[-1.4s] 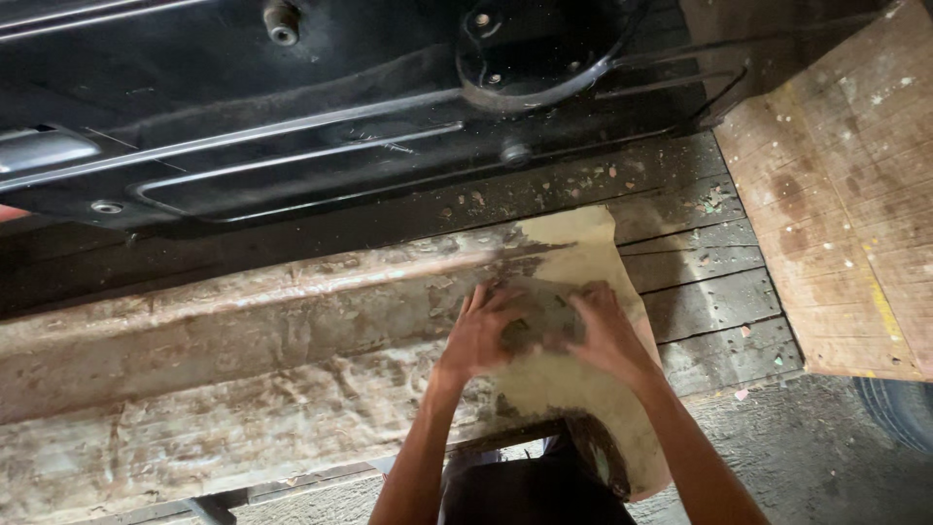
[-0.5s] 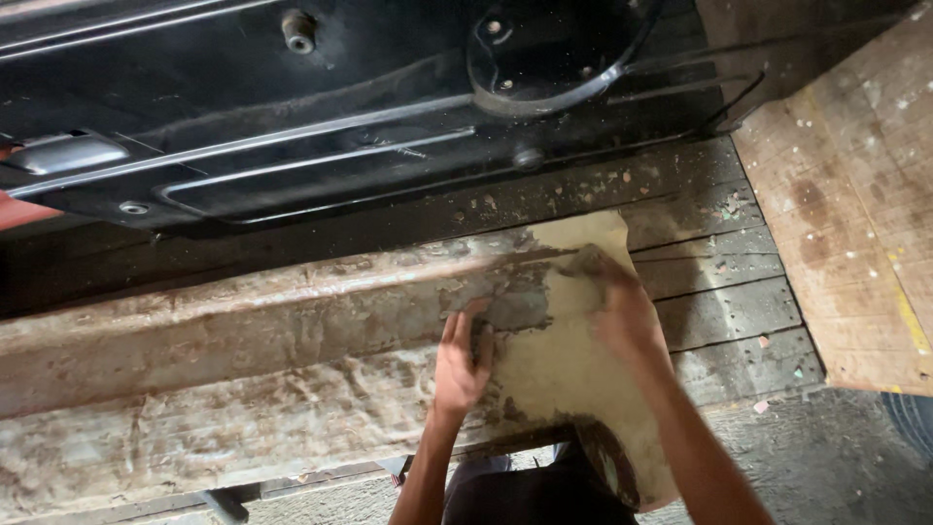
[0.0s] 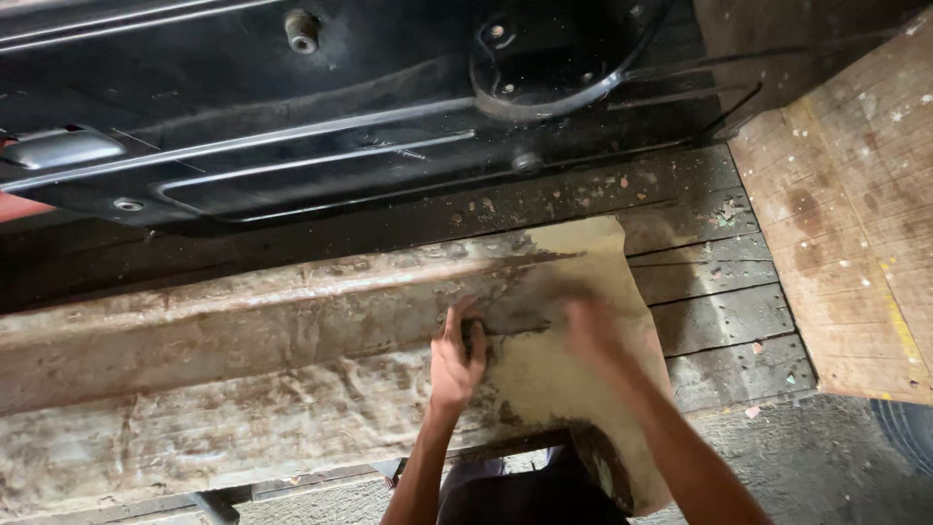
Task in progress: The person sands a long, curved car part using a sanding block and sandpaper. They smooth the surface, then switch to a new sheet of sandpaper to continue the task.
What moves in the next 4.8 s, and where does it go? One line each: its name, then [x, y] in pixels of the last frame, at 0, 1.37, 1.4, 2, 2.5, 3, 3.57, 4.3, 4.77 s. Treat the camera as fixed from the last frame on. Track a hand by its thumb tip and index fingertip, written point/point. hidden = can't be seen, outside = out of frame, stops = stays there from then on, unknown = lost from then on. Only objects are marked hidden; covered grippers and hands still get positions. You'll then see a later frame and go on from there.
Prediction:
folded dark sandpaper sheet with pale backing: [561, 299] [545, 303] [518, 314] [536, 328] [596, 311] [570, 331] [564, 323] [561, 321] [589, 281]
right hand: [554, 300]/[540, 283] [540, 329]/[528, 299] [540, 330]/[527, 300] [550, 353]/[548, 325] [579, 341]/[574, 322] [572, 347]/[566, 321] [563, 344]/[567, 320] [577, 327]/[574, 306] [563, 313]/[556, 295]

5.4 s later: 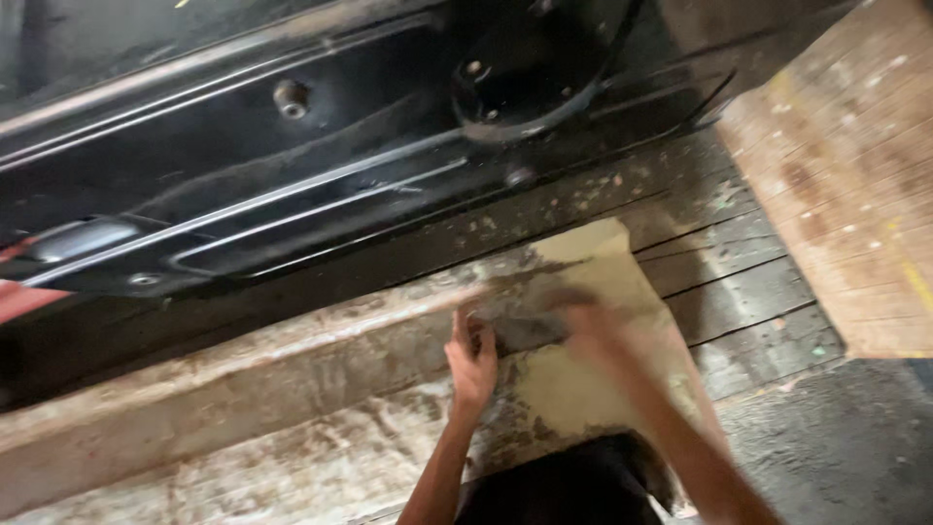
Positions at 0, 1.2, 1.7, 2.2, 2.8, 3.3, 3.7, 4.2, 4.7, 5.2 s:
folded dark sandpaper sheet with pale backing: [557, 302] [602, 293] [598, 323] [559, 340] [553, 331] [606, 280] [621, 267] [635, 263] [543, 229] [470, 251]
left hand: [484, 322]/[469, 298] [481, 327]/[481, 324] [486, 345]/[489, 332] [492, 345]/[496, 335] [498, 340]/[502, 332] [499, 329]/[505, 322] [490, 330]/[499, 323] [488, 328]/[497, 320] [481, 318]/[488, 311] [466, 316]/[474, 306]
right hand: [566, 299]/[565, 292] [574, 319]/[575, 310] [587, 343]/[585, 330] [574, 357]/[559, 333] [568, 332]/[562, 323] [592, 315]/[597, 304] [606, 299]/[597, 279] [624, 276]/[629, 268] [545, 246]/[525, 212] [492, 246]/[476, 226]

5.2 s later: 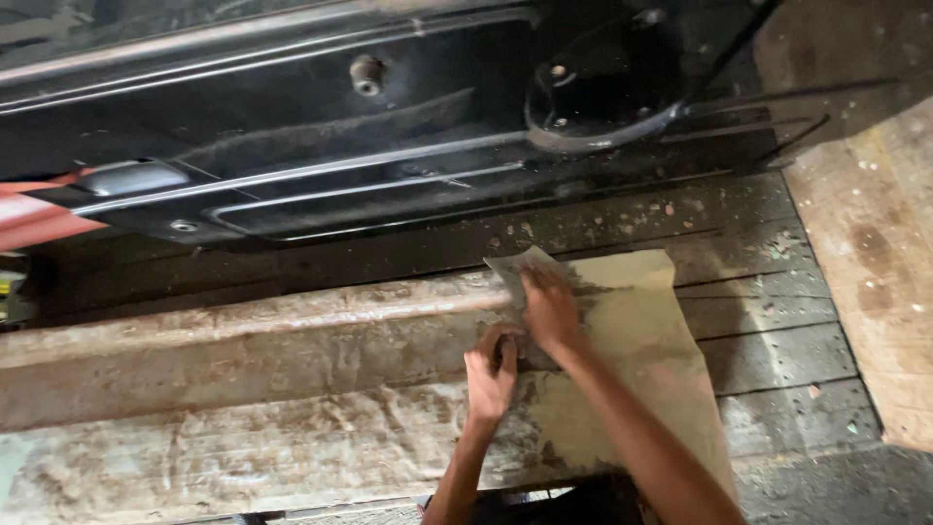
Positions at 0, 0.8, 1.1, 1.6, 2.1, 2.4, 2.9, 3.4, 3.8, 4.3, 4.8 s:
folded dark sandpaper sheet with pale backing: [522, 273] [467, 270] [484, 269] [468, 277] [454, 289] [469, 281] [445, 293] [437, 273] [423, 273] [477, 266] [512, 274]
left hand: [505, 338]/[514, 330] [380, 370]/[381, 356] [366, 369]/[366, 354] [359, 377]/[360, 364] [364, 378]/[359, 363] [367, 372]/[365, 363] [367, 374]/[364, 362] [371, 362]/[366, 354] [373, 359]/[371, 345] [377, 356]/[373, 347] [387, 361]/[383, 352]
right hand: [547, 272]/[533, 247] [482, 300]/[473, 283] [487, 300]/[486, 291] [479, 289]/[455, 270] [472, 315]/[457, 280] [481, 306]/[461, 281] [462, 311]/[441, 282] [459, 305]/[457, 299] [446, 287]/[422, 268] [467, 289]/[454, 264] [522, 303]/[514, 288]

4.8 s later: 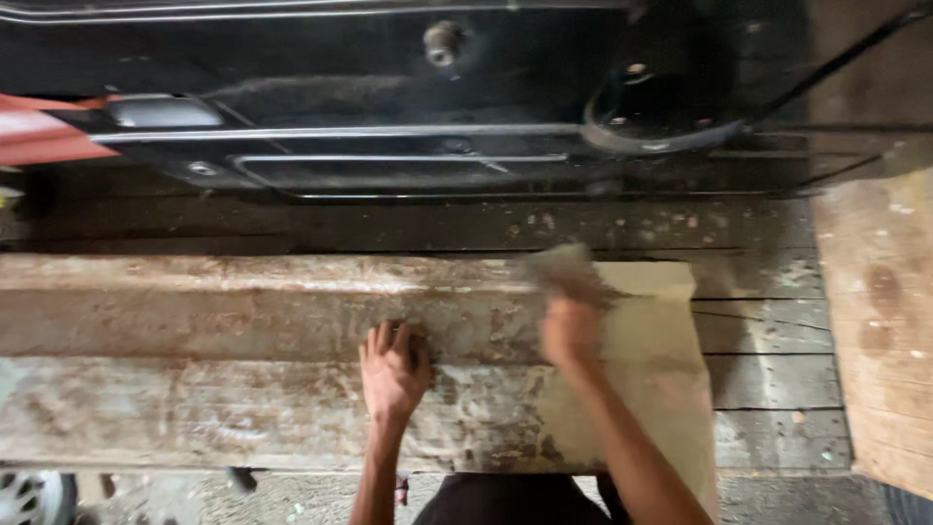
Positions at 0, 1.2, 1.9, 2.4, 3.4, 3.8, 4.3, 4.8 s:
folded dark sandpaper sheet with pale backing: [558, 271] [561, 340] [822, 422] [626, 379] [584, 454] [640, 409] [565, 373] [627, 352]
left hand: [421, 342]/[417, 333] [487, 361]/[485, 349] [464, 443]/[474, 430] [383, 497]/[365, 477] [568, 439]/[560, 418] [596, 419]/[605, 411] [517, 407]/[520, 388] [501, 420]/[495, 400]
right hand: [564, 302]/[558, 285] [552, 377]/[549, 340] [812, 418]/[812, 423] [605, 389]/[608, 370] [600, 480]/[616, 414] [677, 436]/[668, 415] [587, 385]/[564, 362] [649, 381]/[616, 360]

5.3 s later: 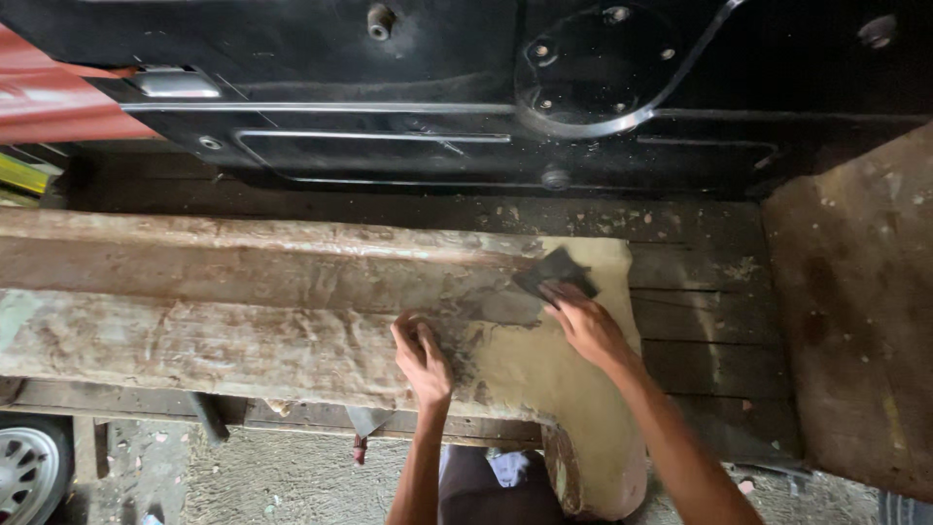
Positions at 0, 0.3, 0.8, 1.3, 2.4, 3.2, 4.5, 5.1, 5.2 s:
folded dark sandpaper sheet with pale backing: [555, 277] [590, 256] [646, 250] [661, 244] [676, 281] [744, 264] [560, 269] [518, 270] [599, 224]
left hand: [418, 317]/[413, 302] [418, 318]/[415, 304] [424, 320]/[419, 303] [425, 320]/[424, 302] [430, 324]/[427, 305] [433, 321]/[428, 304] [429, 326]/[424, 310] [402, 336]/[397, 318] [399, 337]/[395, 320]
right hand: [564, 310]/[541, 276] [615, 278]/[611, 263] [668, 259]/[664, 252] [670, 275]/[672, 255] [696, 285]/[689, 279] [758, 281]/[745, 288] [580, 286]/[573, 275] [557, 264]/[542, 259] [634, 253]/[623, 247]

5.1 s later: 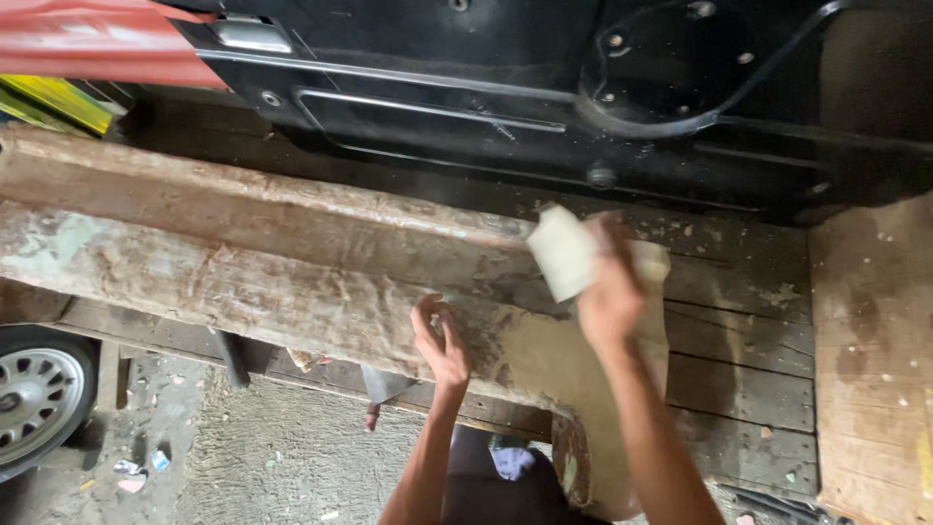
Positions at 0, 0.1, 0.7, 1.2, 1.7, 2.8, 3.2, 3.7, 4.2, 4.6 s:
folded dark sandpaper sheet with pale backing: [563, 252] [652, 216] [527, 176] [426, 158] [431, 243] [416, 352] [502, 370] [496, 359] [532, 298] [625, 295]
left hand: [439, 302]/[436, 284] [437, 302]/[434, 286] [313, 290]/[317, 284] [259, 275]/[269, 266] [262, 286]/[266, 271] [409, 353]/[411, 342] [390, 332]/[388, 301] [416, 346]/[418, 327] [413, 336]/[417, 318] [387, 324]/[392, 306]
right hand: [604, 251]/[590, 244] [684, 249]/[674, 242] [530, 213]/[524, 200] [421, 202]/[414, 187] [412, 279]/[414, 272] [413, 378]/[418, 345] [498, 399]/[494, 358] [480, 380]/[493, 379] [528, 300]/[539, 302] [614, 302]/[619, 297]

